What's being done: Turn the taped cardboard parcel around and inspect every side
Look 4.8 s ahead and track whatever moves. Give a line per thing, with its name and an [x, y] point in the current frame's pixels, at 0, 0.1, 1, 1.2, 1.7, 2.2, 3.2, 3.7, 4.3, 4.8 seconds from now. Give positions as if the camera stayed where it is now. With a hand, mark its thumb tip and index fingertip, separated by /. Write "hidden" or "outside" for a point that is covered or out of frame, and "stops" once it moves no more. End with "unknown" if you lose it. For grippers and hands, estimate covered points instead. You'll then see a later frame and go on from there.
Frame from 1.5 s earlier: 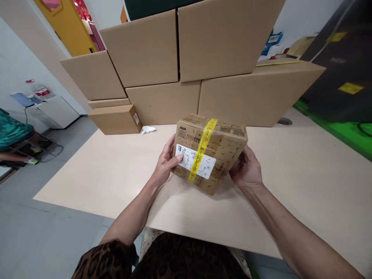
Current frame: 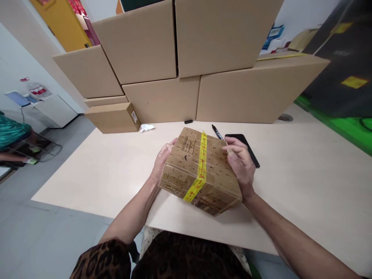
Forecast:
cardboard parcel with yellow tape: [201, 170] [200, 167] [208, 162] [205, 161] [186, 137] [191, 137] [197, 154] [190, 151] stops
right hand: [229, 151]/[222, 151] [228, 146]/[225, 143] [256, 136]/[247, 126] [248, 137]/[240, 127] [217, 146]/[216, 136] [214, 151]/[209, 141] [226, 141]/[219, 141] [230, 133]/[221, 139] [226, 136]/[218, 138] [223, 138]/[218, 140]

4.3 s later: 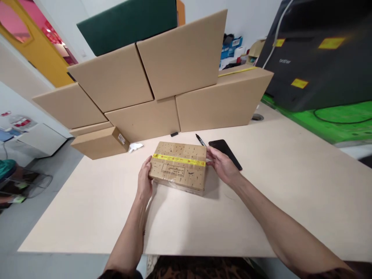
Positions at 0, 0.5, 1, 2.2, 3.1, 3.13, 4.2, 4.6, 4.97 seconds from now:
cardboard parcel with yellow tape: [178, 166] [179, 165] [178, 166] [176, 165] [176, 165] [176, 165] [178, 161] [179, 156] [179, 150]
left hand: [150, 161]/[152, 157] [151, 162]/[154, 156] [151, 162]/[155, 157] [148, 160]/[154, 155] [148, 160]/[154, 156] [148, 159]/[154, 156] [149, 161]/[155, 155] [154, 163]/[157, 156] [140, 166]/[152, 154]
right hand: [207, 147]/[203, 148] [206, 149]/[203, 150] [205, 149]/[203, 152] [203, 149]/[199, 150] [203, 149]/[199, 151] [203, 149]/[199, 151] [207, 147]/[201, 142] [212, 153]/[210, 134] [205, 156]/[201, 140]

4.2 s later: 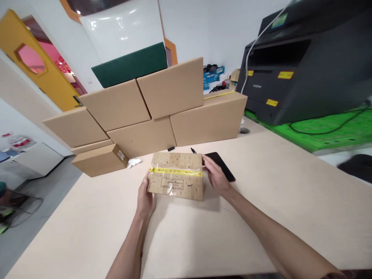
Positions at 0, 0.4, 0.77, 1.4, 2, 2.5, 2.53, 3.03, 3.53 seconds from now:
cardboard parcel with yellow tape: [176, 175] [176, 170] [175, 164] [167, 166] [165, 170] [175, 178] [176, 180] [191, 160] [174, 161]
left hand: [148, 176]/[154, 170] [153, 178]/[156, 171] [140, 180]/[151, 169] [145, 178]/[150, 168] [161, 186]/[160, 173] [157, 184]/[162, 181] [158, 184]/[163, 181] [156, 185]/[158, 169] [162, 188]/[155, 170]
right hand: [202, 160]/[197, 156] [205, 165]/[203, 149] [200, 169]/[196, 154] [190, 185]/[187, 170] [187, 190]/[189, 165] [200, 172]/[196, 156] [200, 172]/[196, 156] [208, 161]/[205, 158] [211, 159]/[201, 153]

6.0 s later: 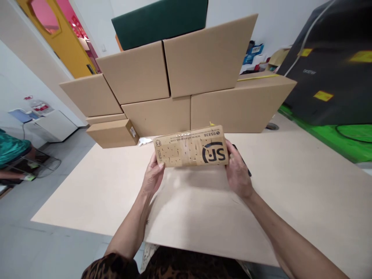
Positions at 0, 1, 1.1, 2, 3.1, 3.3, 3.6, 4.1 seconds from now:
left hand: [164, 162]/[163, 148] [152, 157]/[154, 153] [152, 158]/[154, 154] [159, 160]/[163, 147] [167, 168]/[158, 149] [158, 162]/[156, 148] [157, 159]/[156, 144] [162, 158]/[162, 147]

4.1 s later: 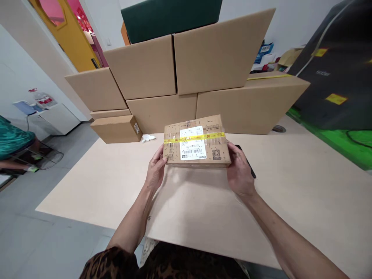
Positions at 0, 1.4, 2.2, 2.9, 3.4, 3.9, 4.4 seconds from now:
cardboard parcel with yellow tape: [195, 142] [198, 146] [199, 150] [197, 152] [197, 160] [208, 158] [200, 157]
left hand: [166, 156]/[166, 144] [171, 160]/[164, 144] [157, 156]/[164, 144] [171, 160]/[166, 145] [172, 162]/[181, 155] [164, 164]/[183, 153] [176, 173]/[177, 148]
right hand: [236, 154]/[228, 143] [241, 149]/[229, 143] [245, 148]/[229, 148] [234, 149]/[227, 144] [231, 148]/[229, 147] [225, 157]/[211, 148] [230, 163]/[216, 150]

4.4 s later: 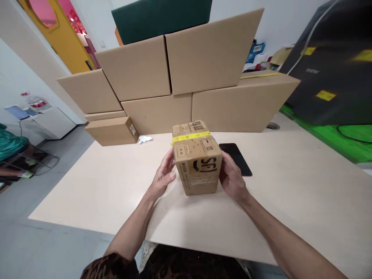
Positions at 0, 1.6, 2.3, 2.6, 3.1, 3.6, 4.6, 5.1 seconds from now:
cardboard parcel with yellow tape: [196, 157] [197, 156] [203, 163] [194, 161] [190, 161] [204, 158] [194, 147] [192, 162]
left hand: [173, 175]/[174, 149] [171, 173]/[180, 154] [165, 166]/[177, 157] [175, 164]/[176, 148] [169, 160]/[181, 150] [181, 165]/[175, 154] [168, 164]/[164, 146] [182, 189]/[180, 164]
right hand: [226, 162]/[213, 149] [225, 162]/[214, 149] [228, 157]/[214, 151] [215, 158]/[205, 150] [210, 169]/[205, 150] [226, 148]/[214, 152] [231, 147]/[219, 145] [226, 148]/[216, 149]

